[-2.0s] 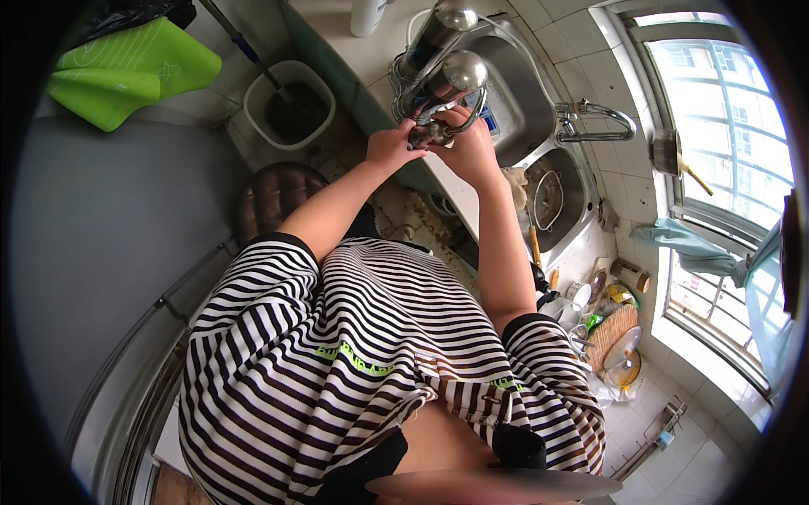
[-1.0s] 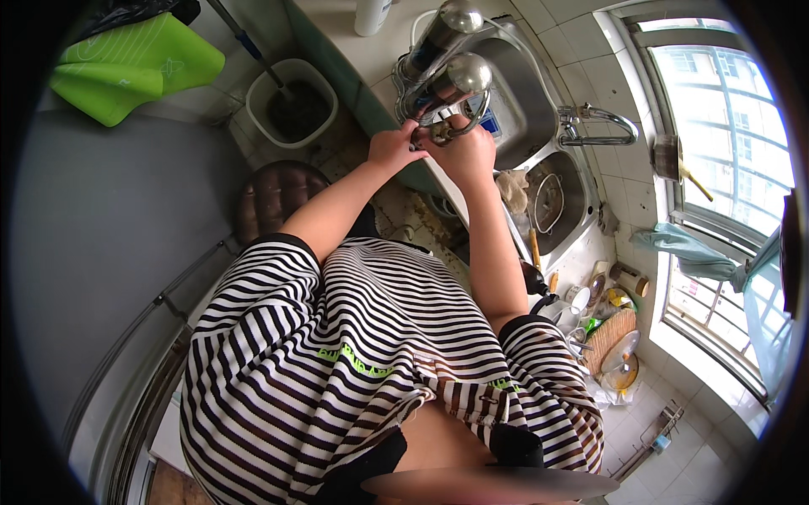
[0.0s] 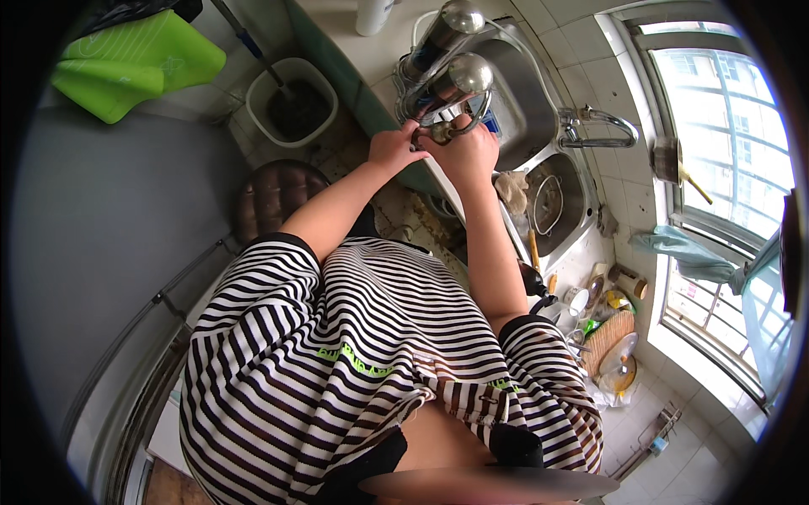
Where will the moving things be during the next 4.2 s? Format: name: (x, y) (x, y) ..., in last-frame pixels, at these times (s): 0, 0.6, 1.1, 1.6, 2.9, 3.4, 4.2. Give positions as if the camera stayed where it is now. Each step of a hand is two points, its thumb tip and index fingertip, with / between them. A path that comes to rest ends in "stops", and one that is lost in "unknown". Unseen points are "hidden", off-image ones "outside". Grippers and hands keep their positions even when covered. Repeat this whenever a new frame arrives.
steel filter housing with curved spout: (439, 133) (440, 131) (439, 132) (440, 132) (455, 137) (499, 141) (506, 154)
left hand: (428, 155)/(414, 128) (428, 155)/(413, 128) (428, 155)/(412, 130) (428, 155)/(413, 128) (416, 146)/(400, 134) (419, 126)/(413, 127) (422, 141)/(428, 121)
right hand: (424, 140)/(453, 132) (426, 140)/(452, 130) (430, 143)/(453, 127) (431, 142)/(455, 127) (456, 150)/(470, 121) (497, 159)/(519, 127) (505, 167)/(527, 140)

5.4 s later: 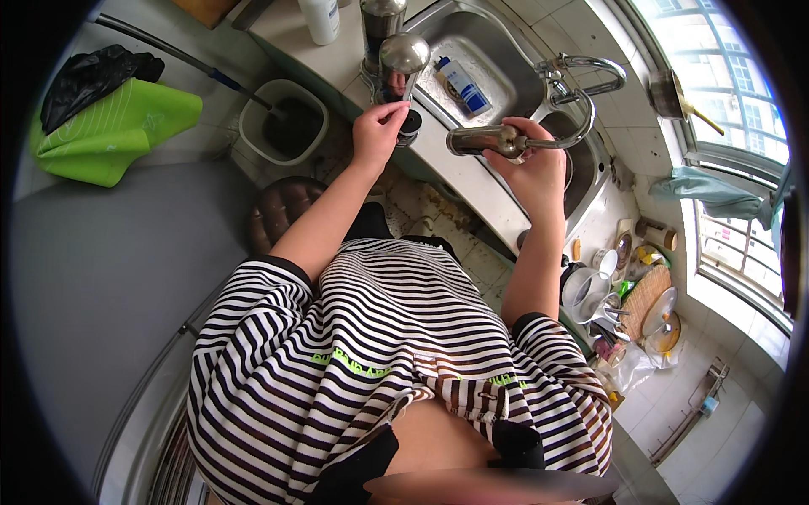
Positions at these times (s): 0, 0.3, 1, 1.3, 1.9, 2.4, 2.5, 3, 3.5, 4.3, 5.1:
steel filter housing with curved spout: (489, 140) (489, 140) (486, 143) (485, 144) (486, 150) (464, 123) (449, 117) (410, 123) stops
left hand: (403, 108)/(408, 104) (395, 125)/(400, 104) (411, 137)/(402, 117) (408, 133)/(401, 116) (407, 134)/(398, 114) (403, 142)/(391, 118) stops

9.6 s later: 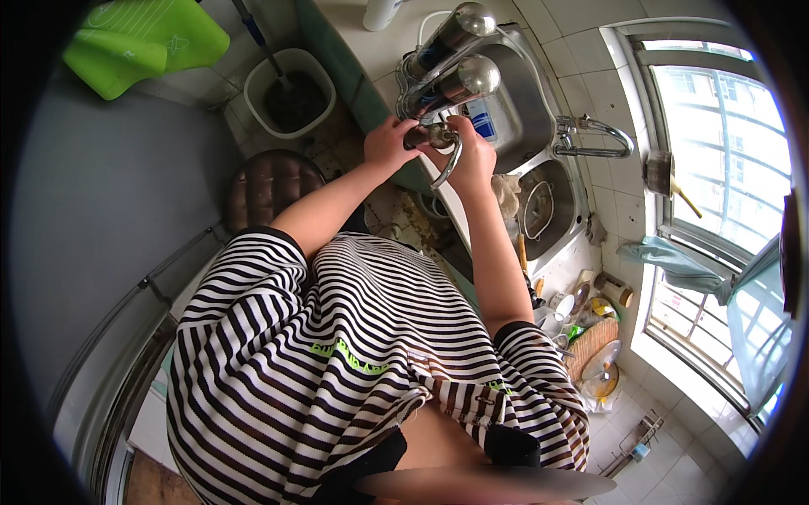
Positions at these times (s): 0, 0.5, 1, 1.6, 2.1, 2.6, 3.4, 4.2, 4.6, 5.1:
right hand: (425, 145)/(449, 123) (431, 149)/(449, 126) (441, 153)/(440, 123) (434, 150)/(447, 125) (434, 153)/(438, 123) (436, 151)/(439, 121) (433, 148)/(445, 121) (440, 151)/(438, 120) (436, 152)/(446, 125) (432, 153)/(443, 120)

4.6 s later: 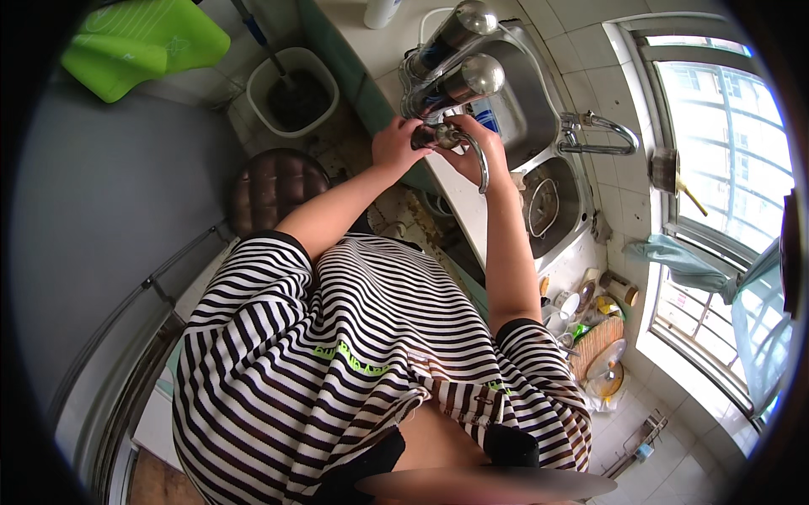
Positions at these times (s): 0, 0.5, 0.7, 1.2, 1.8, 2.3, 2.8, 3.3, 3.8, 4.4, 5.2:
left hand: (429, 152)/(420, 125) (429, 151)/(420, 125) (429, 151)/(420, 125) (424, 144)/(421, 125) (427, 150)/(421, 125) (427, 150)/(422, 125) (424, 150)/(422, 125) (407, 150)/(411, 133) (416, 160)/(414, 130) (426, 150)/(425, 125) (433, 151)/(426, 125)
right hand: (439, 150)/(449, 122) (435, 151)/(446, 118) (436, 149)/(447, 121) (438, 145)/(446, 120) (430, 144)/(458, 128) (439, 147)/(455, 123) (432, 147)/(452, 124) (442, 165)/(467, 125) (428, 149)/(458, 124) (438, 149)/(460, 127) (444, 152)/(440, 130)

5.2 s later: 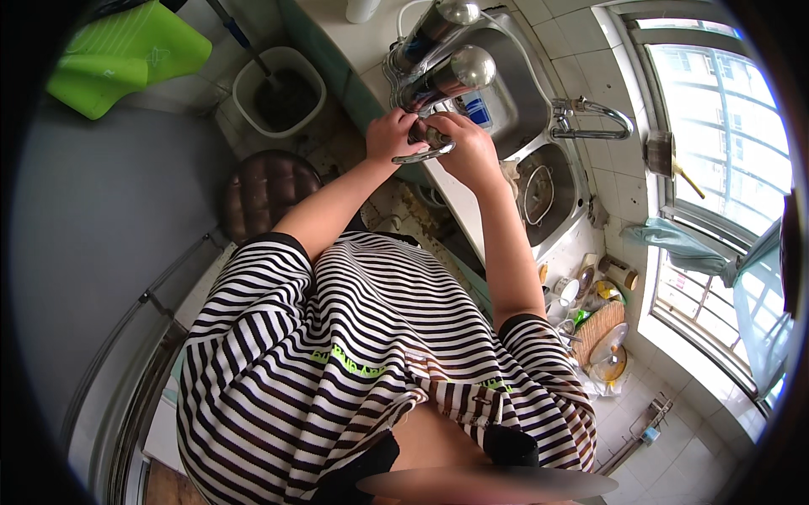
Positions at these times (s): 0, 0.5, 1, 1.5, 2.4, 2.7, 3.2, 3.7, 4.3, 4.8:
chrome faucet lever: (561, 122) (561, 122) (561, 122) (561, 122) (555, 104) (553, 120) (553, 120) (553, 120) (553, 120) (545, 111)
left hand: (424, 144)/(415, 118) (423, 140)/(415, 120) (392, 119)/(387, 108) (518, 196)/(524, 181) (498, 120)/(500, 115) (495, 109)/(493, 103) (492, 112)/(491, 104) (488, 95)/(488, 81) (493, 117)/(515, 102) (487, 121)/(493, 104)
right hand: (434, 145)/(429, 123) (470, 146)/(457, 116) (505, 165)/(490, 133) (499, 177)/(505, 157) (558, 97)/(554, 92) (538, 122)/(534, 113) (512, 97)/(498, 93) (489, 83)/(491, 80) (479, 103)/(480, 90) (548, 105)/(564, 103)

